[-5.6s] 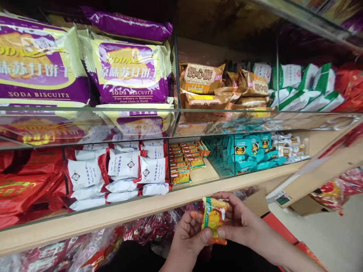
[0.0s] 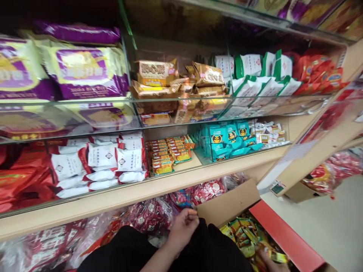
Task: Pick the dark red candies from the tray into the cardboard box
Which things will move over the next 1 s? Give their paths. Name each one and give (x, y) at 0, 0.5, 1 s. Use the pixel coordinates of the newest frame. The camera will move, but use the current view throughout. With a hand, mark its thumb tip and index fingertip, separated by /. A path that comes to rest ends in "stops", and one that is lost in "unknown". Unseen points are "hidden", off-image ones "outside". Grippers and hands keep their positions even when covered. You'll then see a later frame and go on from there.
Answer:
handful of yellow-green snack packets: hidden (182, 219) (168, 223)
left hand: (202, 220)/(199, 215) (180, 223)/(181, 196) (157, 208)/(165, 207)

